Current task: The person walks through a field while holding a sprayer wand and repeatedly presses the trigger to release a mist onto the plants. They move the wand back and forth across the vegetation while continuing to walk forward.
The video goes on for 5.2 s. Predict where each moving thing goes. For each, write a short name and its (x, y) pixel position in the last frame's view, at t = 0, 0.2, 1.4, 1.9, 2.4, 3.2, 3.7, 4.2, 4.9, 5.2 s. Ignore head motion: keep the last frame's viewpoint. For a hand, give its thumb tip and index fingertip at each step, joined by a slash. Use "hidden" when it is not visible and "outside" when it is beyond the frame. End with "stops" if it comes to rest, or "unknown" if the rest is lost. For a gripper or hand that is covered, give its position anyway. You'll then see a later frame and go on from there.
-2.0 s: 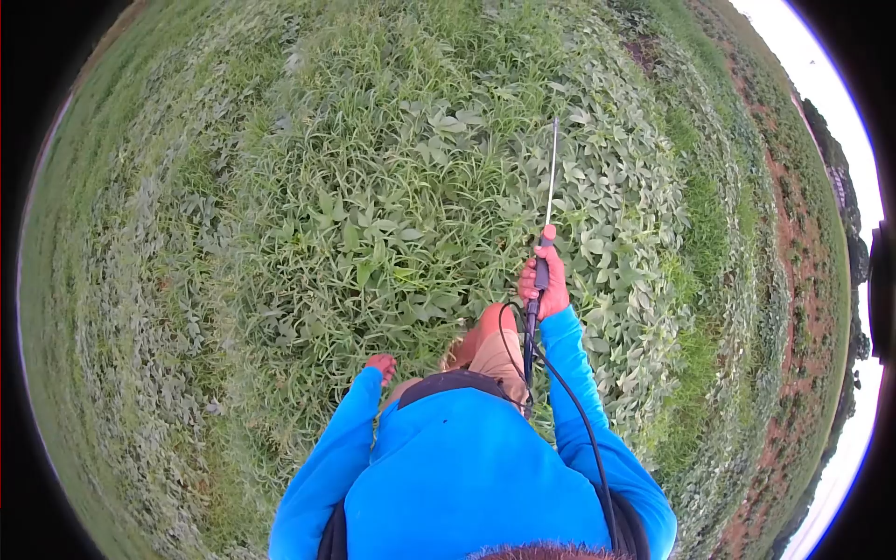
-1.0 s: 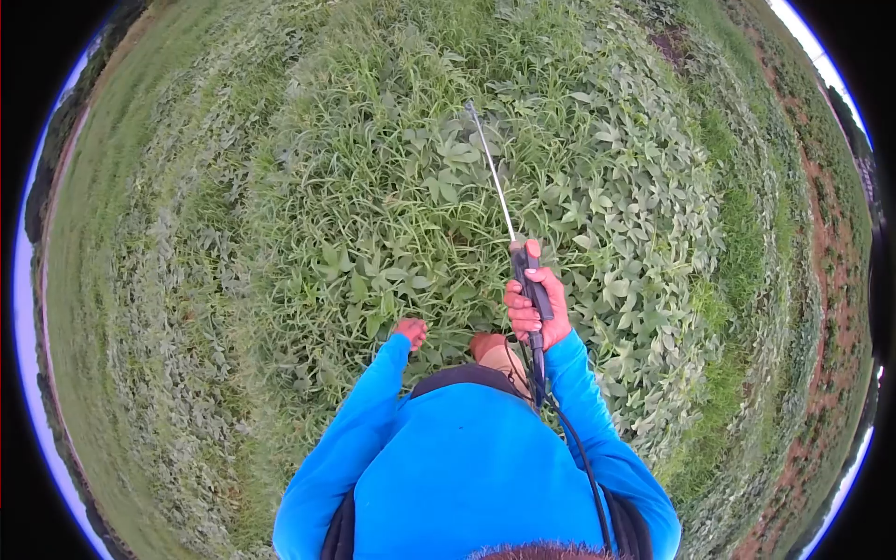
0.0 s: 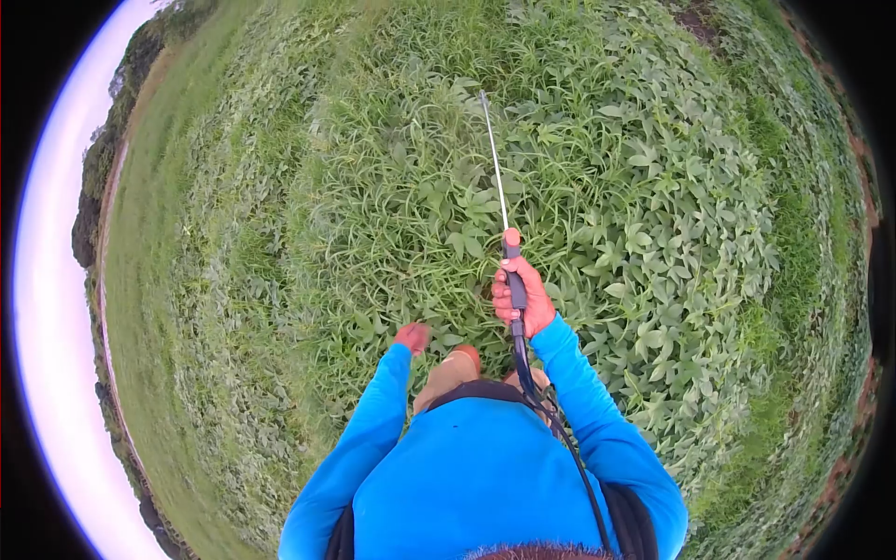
sprayer wand with dark grip and metal lance: (503, 211) (558, 199) (600, 102) (517, 118) (422, 34) (478, 9) outside outside (518, 52) (632, 91)
left hand: (421, 324)/(426, 330) (411, 347)/(415, 352) (437, 257)/(439, 265) (444, 295)/(444, 301) (452, 214)/(454, 221) (442, 195)/(445, 201) (452, 152)/(455, 158) (455, 127)/(458, 134) (462, 168)/(462, 175) (473, 165)/(472, 172)
right hand: (509, 262)/(507, 278) (546, 250)/(542, 264) (603, 137)/(594, 152) (541, 152)/(532, 167) (454, 55)/(452, 68) (490, 29)/(490, 39) (573, 16)/(566, 25) (532, 17)/(530, 26) (556, 98)/(551, 107) (636, 141)/(622, 151)

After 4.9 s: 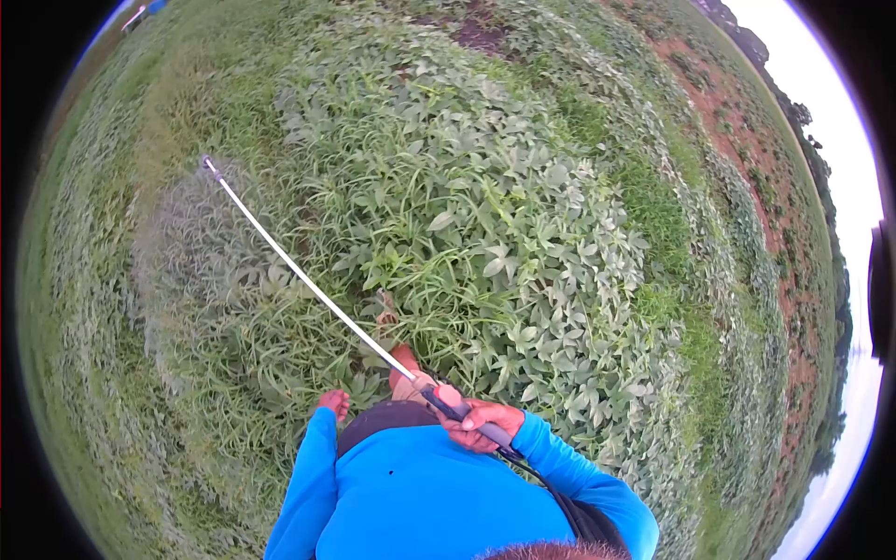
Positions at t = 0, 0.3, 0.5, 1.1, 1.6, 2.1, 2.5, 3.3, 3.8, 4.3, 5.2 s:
sprayer wand with dark grip and metal lance: (372, 344) (525, 326) (551, 305) (321, 177) (223, 140) (295, 89) (348, 53) (227, 95) (165, 107) (218, 91) (253, 56)
left hand: (340, 390)/(346, 397) (348, 382)/(351, 388) (353, 367)/(357, 373) (314, 326)/(320, 331) (276, 258)/(280, 270) (272, 290)/(268, 294) (276, 224)/(279, 230) (266, 281)/(272, 285) (247, 225)/(253, 233) (259, 255)/(265, 261) (262, 219)/(268, 225)
right hand: (467, 424)/(460, 425) (561, 422)/(546, 427) (563, 391)/(549, 401) (359, 218)/(364, 235) (283, 164)/(292, 174) (330, 118)/(335, 128) (370, 76)/(374, 84) (262, 94)/(263, 104) (187, 112)/(193, 117) (230, 105)/(236, 113) (263, 66)/(264, 73)

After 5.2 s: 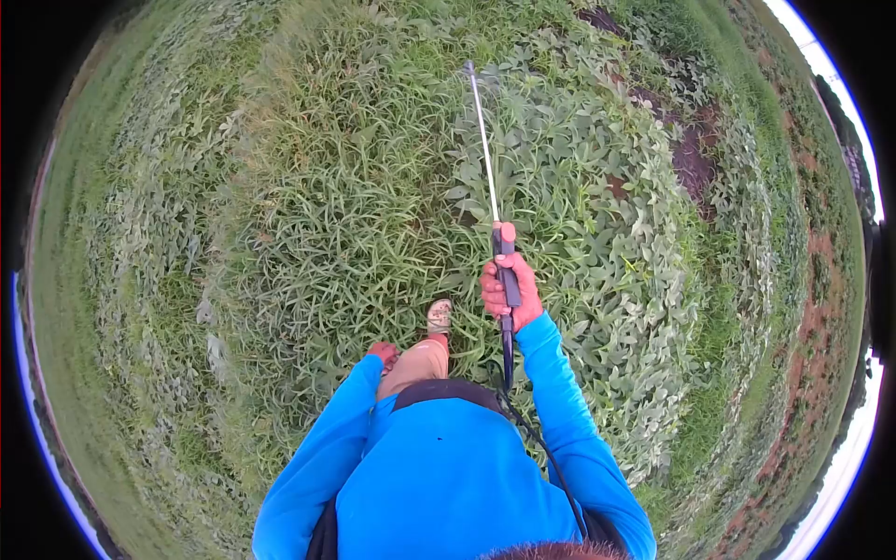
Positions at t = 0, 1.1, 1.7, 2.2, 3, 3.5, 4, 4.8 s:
sprayer wand with dark grip and metal lance: (493, 197) (456, 121) (410, 191) (469, 183) (485, 170) (488, 166) (470, 157) (393, 14)
left hand: (394, 346)/(397, 352) (364, 194)/(372, 203) (290, 151)/(303, 152) (352, 134)/(367, 136) (381, 140)/(383, 147) (385, 136)/(385, 143) (368, 127)/(372, 134) (409, 176)/(419, 193)
right hand: (505, 257)/(499, 271) (486, 189)/(490, 200) (555, 269)/(558, 252) (626, 267)/(632, 248) (638, 232)/(641, 216) (641, 230)/(646, 217) (627, 222)/(632, 209) (427, 49)/(432, 62)

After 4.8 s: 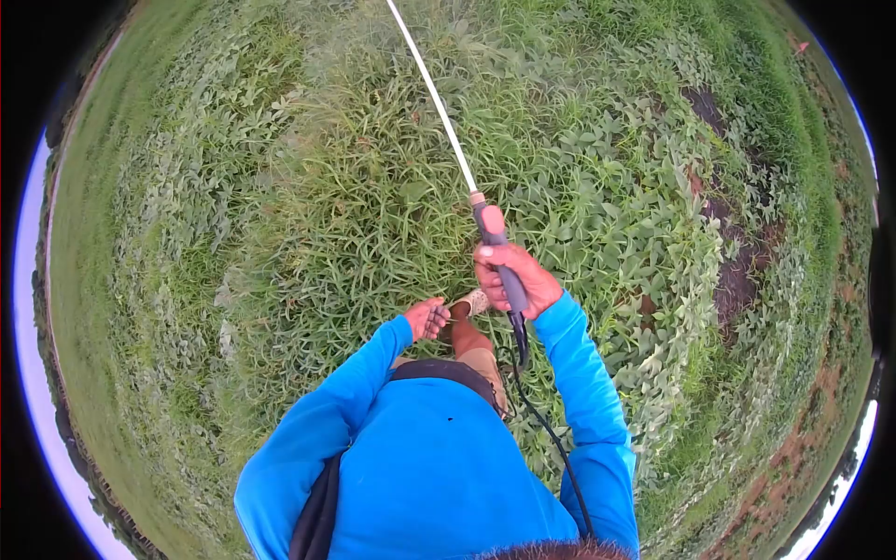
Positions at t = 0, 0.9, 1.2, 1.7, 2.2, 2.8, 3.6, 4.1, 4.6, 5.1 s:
sprayer wand with dark grip and metal lance: (461, 158) (625, 294) (683, 283) (666, 192) (606, 92) outside (622, 44) (658, 52) outside outside
left hand: (441, 297)/(446, 316) (416, 304)/(423, 315) (415, 278)/(421, 290) (422, 219)/(427, 231) (399, 215)/(400, 225) (435, 192)/(435, 202) (445, 192)/(445, 199) (487, 134)/(488, 140) (492, 102)/(493, 106) (488, 103)/(489, 109)
right hand: (487, 250)/(489, 264) (628, 362)/(605, 367) (671, 328)/(650, 332) (651, 230)/(637, 239) (612, 137)/(596, 156) (548, 10)/(543, 31) (622, 65)/(612, 78) (641, 61)/(634, 74) (615, 7)/(609, 12) outside

